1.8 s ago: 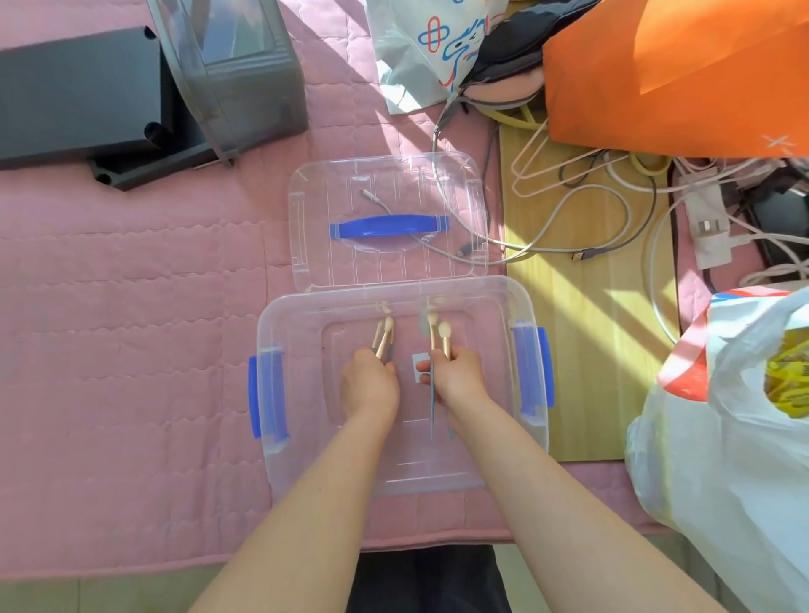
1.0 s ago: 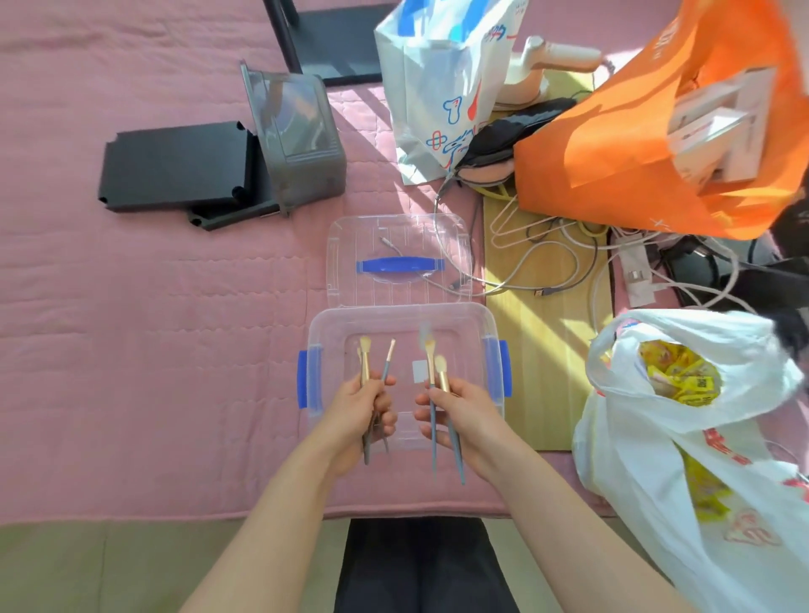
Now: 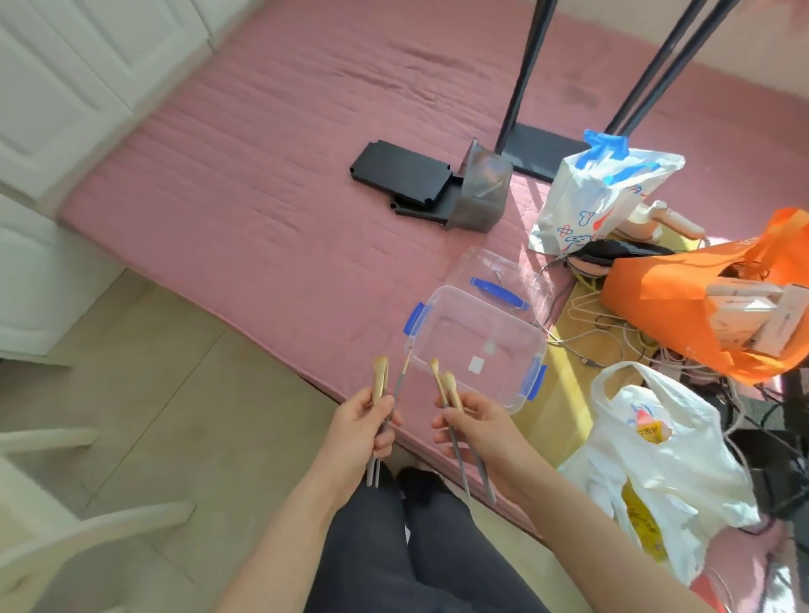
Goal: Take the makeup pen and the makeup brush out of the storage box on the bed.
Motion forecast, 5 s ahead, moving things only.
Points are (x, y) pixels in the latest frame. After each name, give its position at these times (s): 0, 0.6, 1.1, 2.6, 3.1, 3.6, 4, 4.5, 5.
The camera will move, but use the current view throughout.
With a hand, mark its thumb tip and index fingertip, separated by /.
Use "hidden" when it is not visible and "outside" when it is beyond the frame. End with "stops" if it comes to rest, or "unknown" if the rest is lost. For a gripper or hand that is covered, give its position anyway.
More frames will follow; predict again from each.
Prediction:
bunch of three gray-handled makeup brushes: (382, 417) (196, 524) outside outside outside outside outside outside outside
pair of gray-handled makeup brushes: (459, 427) (275, 481) (86, 546) outside outside outside outside outside outside
left hand: (391, 399)/(398, 406) (196, 509)/(205, 506) outside outside outside outside outside outside outside
right hand: (444, 413)/(435, 408) (254, 476)/(246, 473) (60, 547)/(53, 549) outside outside outside outside outside outside

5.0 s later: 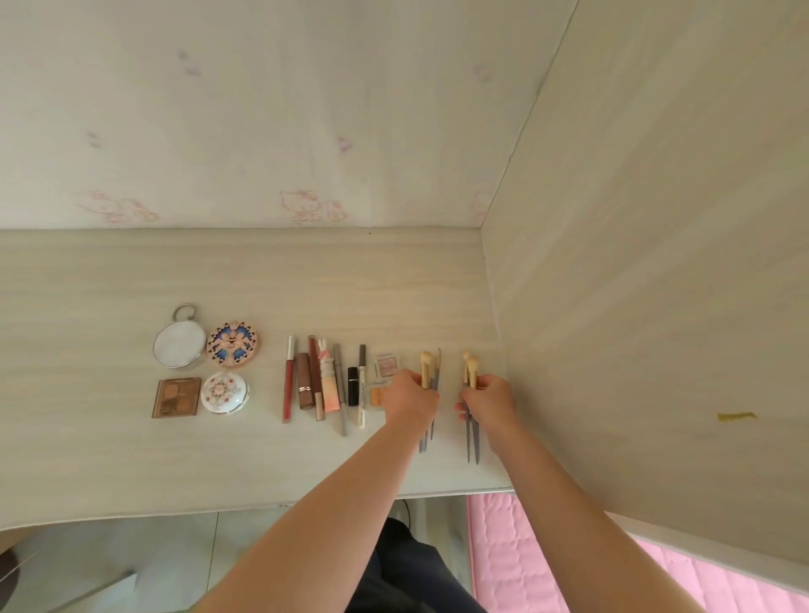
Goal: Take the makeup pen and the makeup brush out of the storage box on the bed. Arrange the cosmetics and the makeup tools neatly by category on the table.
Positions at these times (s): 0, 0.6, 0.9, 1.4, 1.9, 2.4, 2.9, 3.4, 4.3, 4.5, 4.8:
bunch of three gray-handled makeup brushes: (430, 394) (434, 393) (437, 396) (434, 398) (406, 400) stops
pair of gray-handled makeup brushes: (471, 404) (464, 394) (459, 393) (460, 395) (452, 388) stops
round silver compact with white lid and ring: (180, 344) (180, 344) (180, 344) (180, 344) (180, 344) (180, 344) (180, 344) (185, 345) (118, 346) (64, 346) (29, 357)
left hand: (433, 392)/(427, 385) (419, 391)/(424, 384) (417, 400)/(422, 385) (408, 396)/(412, 377) (337, 403)/(350, 386) (187, 399)/(194, 377) (131, 352)/(140, 338) (166, 353)/(170, 345) (97, 349)/(96, 337) (40, 344)/(41, 328) outside/(17, 338)
right hand: (468, 391)/(462, 388) (467, 382)/(467, 375) (467, 394)/(467, 382) (461, 408)/(461, 394) (413, 395)/(408, 377) (281, 380)/(281, 362) (188, 347)/(210, 324) (179, 349)/(210, 325) (126, 328)/(136, 326) (83, 331)/(87, 321) (59, 350)/(53, 338)

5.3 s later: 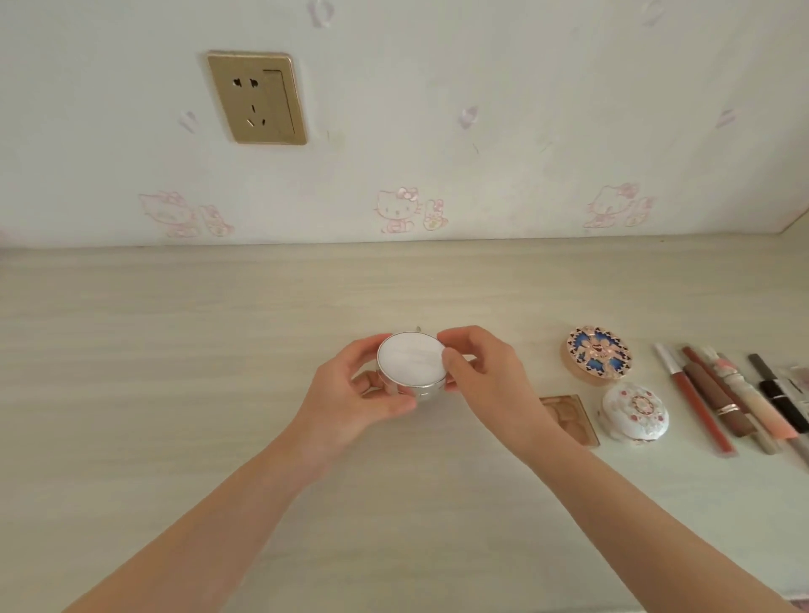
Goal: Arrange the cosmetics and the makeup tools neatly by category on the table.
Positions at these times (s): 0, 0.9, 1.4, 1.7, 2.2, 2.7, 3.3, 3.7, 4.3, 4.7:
round silver compact with white lid and ring: (412, 363) (336, 458) (328, 457) (325, 466) (329, 458) (317, 467) (319, 475) (316, 476) stops
left hand: (416, 407)/(401, 341) (348, 486)/(346, 414) (337, 493)/(339, 412) (338, 504)/(338, 417) (343, 499)/(335, 411) (341, 504)/(337, 414) (339, 512)/(340, 399) (327, 506)/(313, 385) (330, 498)/(290, 370) (315, 500)/(282, 392)
right hand: (450, 351)/(438, 337) (354, 468)/(358, 408) (332, 484)/(333, 403) (331, 494)/(327, 418) (336, 485)/(332, 407) (338, 488)/(324, 416) (331, 495)/(321, 430) (330, 466)/(324, 417) (335, 430)/(326, 406) (364, 454)/(369, 413)

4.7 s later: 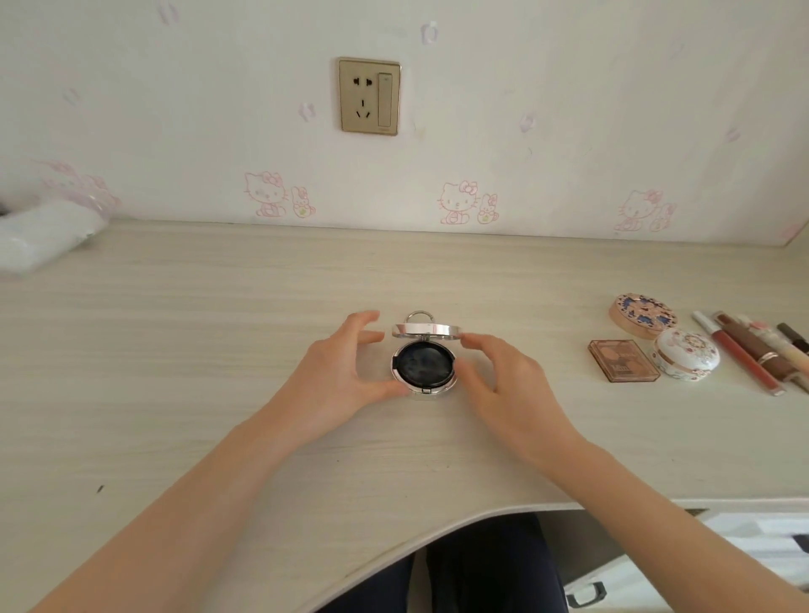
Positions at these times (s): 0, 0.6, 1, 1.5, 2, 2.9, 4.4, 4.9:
round silver compact with white lid and ring: (423, 360) (422, 352) (400, 310) (374, 267) (369, 252) stops
rose-gold compact with blue ornate lid: (642, 315) (642, 315) (642, 315) (642, 315) (642, 315) (642, 315) (639, 303) (582, 278)
left hand: (418, 391)/(383, 309) (414, 378)/(403, 345) (393, 328)/(384, 300) (368, 280)/(369, 257) (363, 267)/(362, 245) (511, 301)/(509, 277) (621, 307)/(608, 289) (565, 277)/(557, 259)
right hand: (458, 360)/(457, 333) (429, 379)/(437, 339) (408, 327)/(414, 298) (382, 278)/(388, 264) (377, 265)/(383, 252) (578, 298)/(577, 270) (659, 291)/(663, 279) (610, 269)/(610, 258)

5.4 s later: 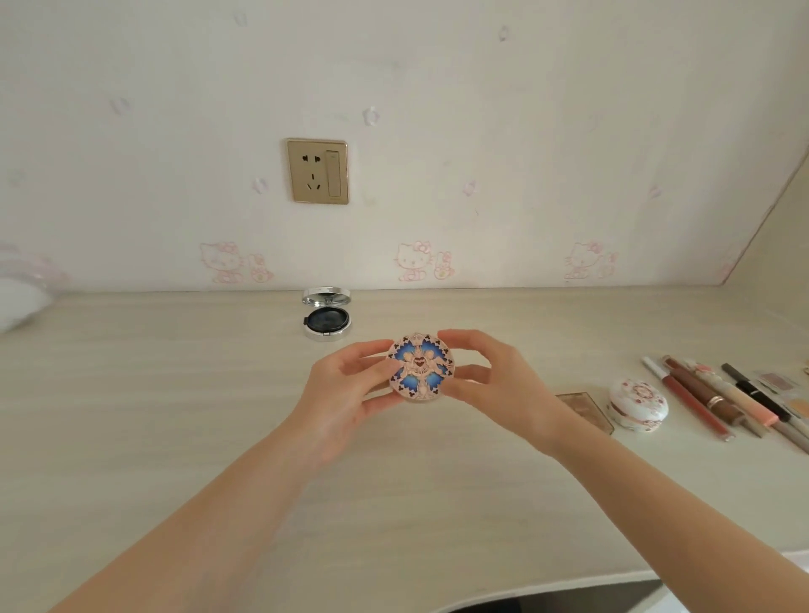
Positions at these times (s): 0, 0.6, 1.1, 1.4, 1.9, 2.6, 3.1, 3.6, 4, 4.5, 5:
rose-gold compact with blue ornate lid: (420, 367) (387, 380) (389, 392) (392, 397) (398, 403) (393, 411) (390, 413) (388, 410) (389, 410) (390, 409) (391, 400)
left hand: (398, 365)/(398, 348) (383, 405)/(374, 374) (387, 419)/(371, 385) (395, 436)/(369, 389) (406, 444)/(389, 385) (399, 453)/(372, 384) (395, 445)/(362, 362) (396, 447)/(359, 390) (391, 449)/(358, 399) (391, 445)/(376, 403) (393, 428)/(381, 385)
right hand: (445, 383)/(438, 335) (402, 400)/(405, 358) (385, 426)/(382, 367) (392, 432)/(380, 373) (403, 432)/(390, 380) (408, 431)/(392, 393) (407, 392)/(390, 381) (402, 372)/(390, 381) (403, 379)/(385, 375) (433, 402)/(434, 377) (409, 436)/(405, 399)

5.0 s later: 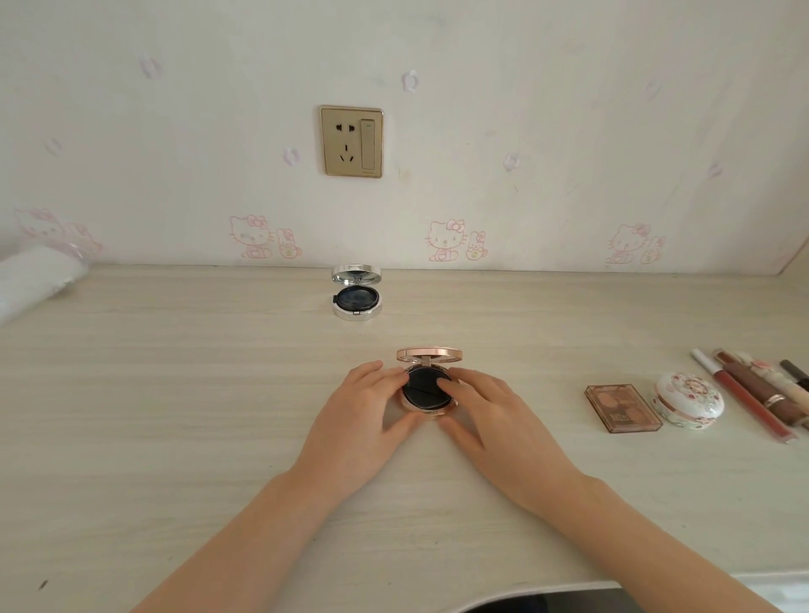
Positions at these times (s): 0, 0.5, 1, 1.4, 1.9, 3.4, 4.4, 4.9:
rose-gold compact with blue ornate lid: (427, 383) (429, 352) (421, 308) (414, 297) (414, 297) (425, 298) stops
white floral round compact: (688, 399) (688, 399) (688, 399) (688, 399) (688, 399) (688, 399) (722, 396) (613, 377)
left hand: (428, 412)/(415, 367) (425, 372)/(416, 338) (409, 347)/(402, 341) (403, 333)/(397, 330) (402, 333)/(396, 326) (692, 382)/(659, 364) (720, 400)/(715, 364) (603, 383)/(600, 346)
right hand: (443, 421)/(440, 382) (444, 377)/(436, 351) (434, 327)/(427, 307) (429, 315)/(425, 299) (427, 313)/(424, 298) (707, 382)/(705, 386) (719, 398)/(751, 381) (631, 367)/(634, 358)

